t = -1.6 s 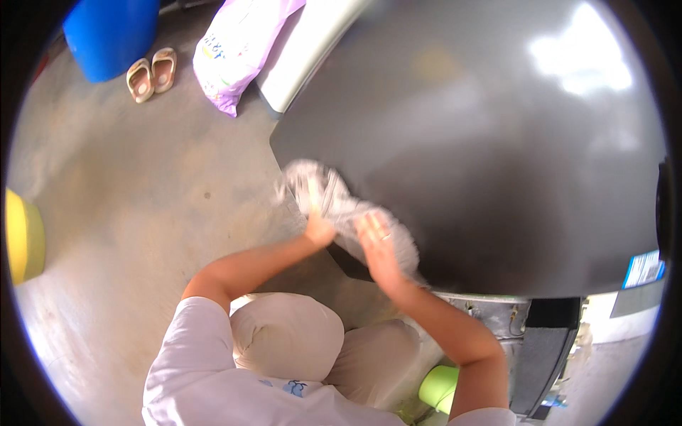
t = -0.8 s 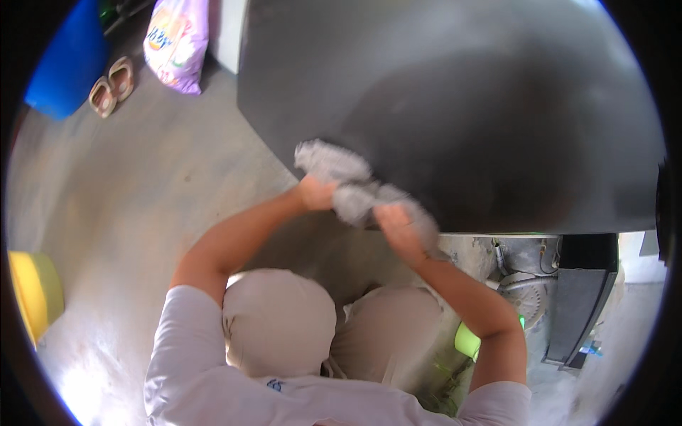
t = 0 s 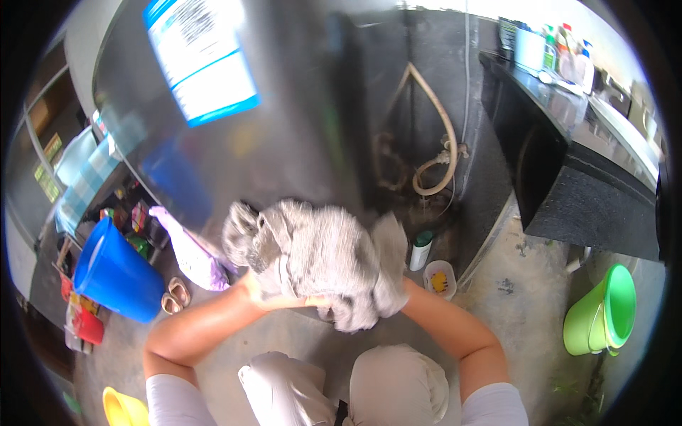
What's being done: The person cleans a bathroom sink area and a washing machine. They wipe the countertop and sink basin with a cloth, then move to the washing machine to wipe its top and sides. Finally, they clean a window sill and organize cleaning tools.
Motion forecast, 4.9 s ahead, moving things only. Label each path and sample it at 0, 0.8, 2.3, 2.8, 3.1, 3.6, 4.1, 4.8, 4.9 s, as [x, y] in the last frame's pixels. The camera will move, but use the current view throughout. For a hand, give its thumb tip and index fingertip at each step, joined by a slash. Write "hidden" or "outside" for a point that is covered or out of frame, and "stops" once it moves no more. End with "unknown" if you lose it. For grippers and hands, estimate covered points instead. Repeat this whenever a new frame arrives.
grey cleaning cloth: [318, 259] [404, 68] [389, 236] [373, 323] [345, 285] [241, 87] [291, 289] [147, 139] [160, 163]
left hand: [333, 296]/[342, 247] [413, 97]/[402, 55] [383, 277]/[391, 251] [349, 332]/[371, 327] [329, 300]/[349, 273] [154, 103]/[138, 84] [277, 274]/[277, 263] [176, 153]/[145, 162] [191, 176]/[170, 185]
right hand: [344, 277]/[339, 242] [390, 104]/[390, 97] [392, 230]/[389, 218] [365, 328]/[357, 324] [372, 312]/[366, 285] [255, 1]/outside [329, 306]/[306, 291] [137, 112]/[119, 96] [145, 153]/[132, 135]

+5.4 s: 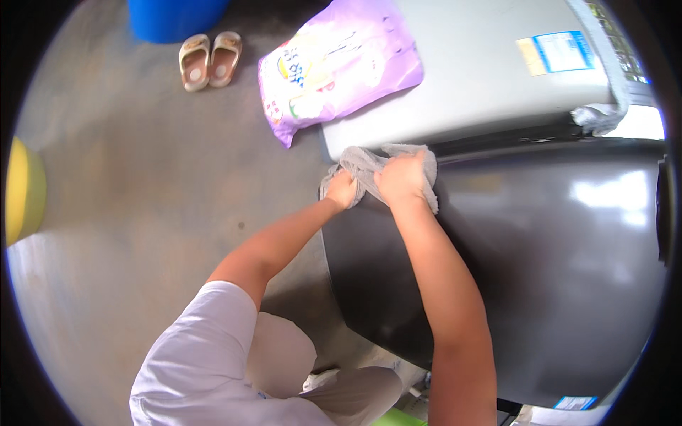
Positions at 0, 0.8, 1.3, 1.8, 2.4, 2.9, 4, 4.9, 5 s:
grey cleaning cloth: [373, 170] [336, 294] [372, 243] [586, 184] [625, 226] [595, 325] outside hidden hidden
left hand: [356, 176]/[353, 176] [335, 308]/[336, 311] [373, 225]/[387, 234] [585, 161]/[576, 167] [625, 209]/[629, 166] [587, 340]/[596, 323] outside unknown
right hand: [380, 173]/[398, 170] [345, 319]/[343, 298] [372, 274]/[382, 248] [583, 254]/[591, 203] [622, 265]/[617, 253] [575, 364]/[581, 349] unknown

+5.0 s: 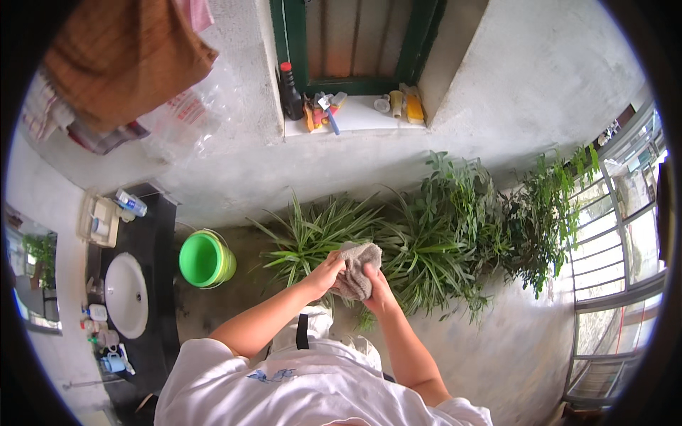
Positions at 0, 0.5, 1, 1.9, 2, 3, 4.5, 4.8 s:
grey cleaning cloth: [358, 268] [379, 197] [351, 122] [343, 133] [344, 133] [342, 108] [379, 157] [366, 167]
bunch of brushes with blue toothbrush: [322, 113] [322, 113] [321, 102] [330, 103] [330, 103] [297, 134] [303, 134] [309, 129]
flattened silver tube: [338, 100] [338, 100] [338, 100] [338, 100] [338, 100] [338, 100] [380, 119] [365, 127]
left hand: [345, 261]/[355, 253] [331, 153]/[310, 145] [327, 122]/[304, 108] [327, 131]/[320, 107] [328, 129]/[320, 105] [300, 175]/[286, 146] [307, 172]/[301, 154] [316, 160]/[312, 150]
right hand: [371, 263]/[358, 256] [380, 201]/[392, 181] [358, 123]/[363, 114] [345, 128]/[341, 125] [346, 127]/[342, 124] [322, 112]/[334, 99] [388, 129]/[382, 143] [375, 146]/[371, 150]

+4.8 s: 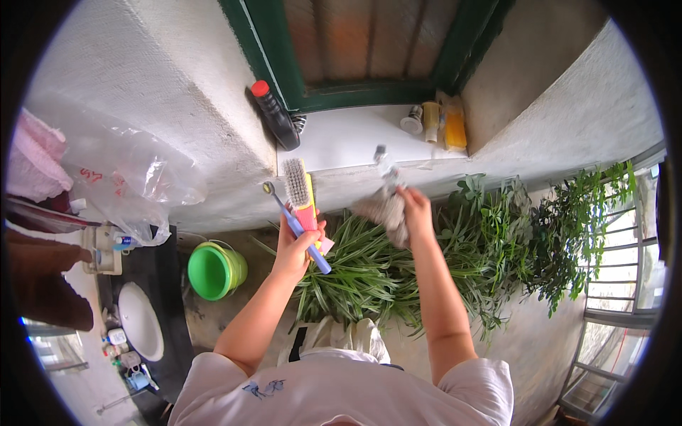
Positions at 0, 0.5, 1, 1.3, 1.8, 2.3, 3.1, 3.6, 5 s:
grey cleaning cloth: [386, 213] [359, 319] [360, 271] [383, 92] [337, 93] [349, 137] [341, 138] [341, 138] [351, 202]
bunch of brushes with blue toothbrush: [302, 209] [321, 245] [288, 214] [284, 222] [286, 221] [301, 205] [327, 182] [341, 221] [278, 242]
flattened silver tube: [387, 170] [343, 266] [306, 232] [310, 228] [315, 222] [320, 216] hidden hidden hidden
metal drain fitting: [412, 121] [412, 121] [412, 121] [412, 121] [412, 121] [412, 121] [356, 174] [343, 239] [271, 270]
left hand: [317, 232]/[312, 208] [335, 270]/[324, 237] [299, 243]/[284, 197] [289, 252]/[279, 196] [290, 252]/[279, 201] [306, 234]/[307, 199] [328, 190]/[338, 183] [332, 244]/[354, 220] [261, 273]/[295, 244]
right hand: [398, 188]/[393, 190] [349, 289]/[344, 288] [350, 229]/[355, 230] [399, 83]/[403, 89] [325, 115]/[328, 98] [329, 161]/[332, 146] [358, 196]/[366, 185] [357, 257]/[362, 247] [332, 185]/[334, 181]

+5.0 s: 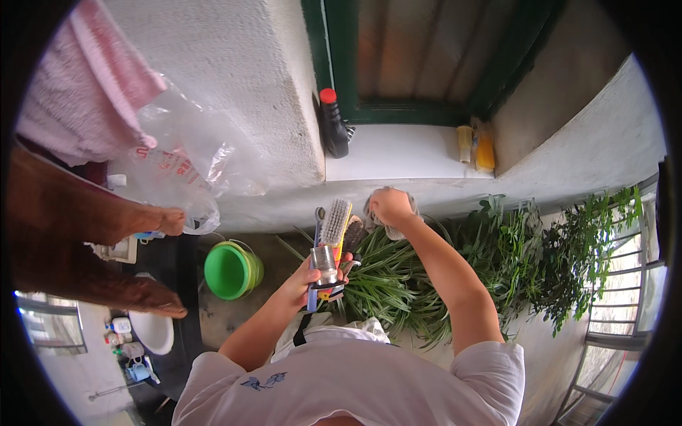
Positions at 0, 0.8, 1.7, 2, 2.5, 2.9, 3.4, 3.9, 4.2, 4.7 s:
grey cleaning cloth: [390, 213] [391, 172] [346, 169] [364, 203] [402, 201] [387, 171] [350, 179] [424, 211] [419, 215] [388, 204]
bunch of brushes with blue toothbrush: [331, 243] [314, 240] [323, 229] [330, 227] [336, 207] [322, 224] [320, 206] [383, 137] [374, 138] [364, 137]
metal drain fitting: [325, 269] [311, 267] [318, 259] [328, 257] [331, 232] [319, 249] [318, 238] [397, 153] [386, 152] [393, 162]
black bottle with red cap: [334, 126] [382, 118] [396, 120] [396, 120] [396, 120] [385, 119] [338, 124] [333, 127] stops
left hand: [317, 271]/[344, 247] [305, 270]/[329, 251] [311, 263]/[334, 241] [320, 259]/[343, 236] [325, 237]/[340, 218] [315, 251]/[332, 234] [310, 245]/[329, 215] [402, 159]/[364, 126] [389, 156]/[353, 123] [381, 150]/[357, 125]
right hand: [373, 196]/[373, 192] [375, 139]/[395, 133] [335, 186]/[332, 171] [366, 191]/[359, 185] [399, 175]/[410, 165] [377, 141]/[393, 128] [343, 147]/[371, 126] [440, 184]/[441, 172] [430, 187]/[432, 177] [391, 175]/[393, 163]

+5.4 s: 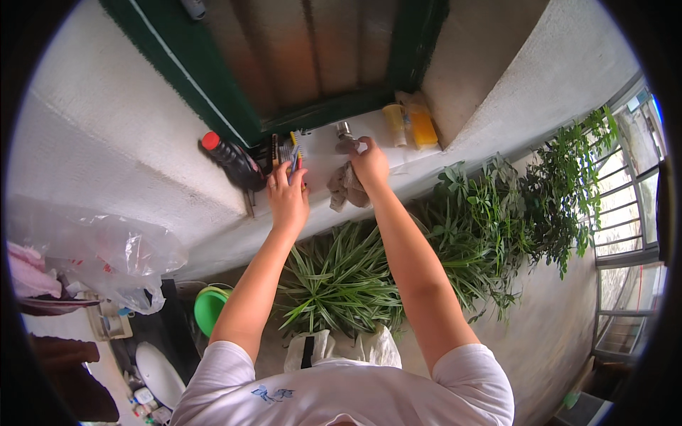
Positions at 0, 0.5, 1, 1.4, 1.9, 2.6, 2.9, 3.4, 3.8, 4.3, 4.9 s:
grey cleaning cloth: [347, 187] [402, 227] [423, 239] [420, 208] [414, 140] [422, 214] [426, 146] [409, 270] [429, 280] [414, 281] [429, 300]
bunch of brushes with blue toothbrush: [289, 158] [287, 174] stops
metal drain fitting: [345, 138] [342, 139] [342, 139] [342, 139] [342, 139] [342, 139] [342, 139] [342, 139] [342, 139] [366, 130] [387, 142]
bagged yellow soap and cream tube: [412, 125] [407, 121] [400, 117] [385, 121] [370, 105] [375, 119] [386, 116] [398, 112] [408, 114] [408, 126] [408, 126]
left hand: [303, 191]/[303, 172] [418, 132]/[370, 109] [406, 145]/[372, 104] [389, 144]/[359, 104] [382, 123]/[358, 97] [393, 135]/[370, 109] [396, 135]/[371, 109] [410, 131]/[365, 112] [420, 122]/[378, 102] [387, 142]/[361, 124] [424, 326]/[416, 294]
right hand: [353, 152]/[360, 143] [419, 199]/[427, 187] [440, 210]/[444, 202] [448, 188]/[428, 182] [378, 136]/[377, 122] [431, 186]/[435, 185] [408, 154]/[413, 145] [421, 254]/[419, 250] [443, 269]/[441, 263] [432, 272]/[427, 267] [445, 289]/[436, 278]

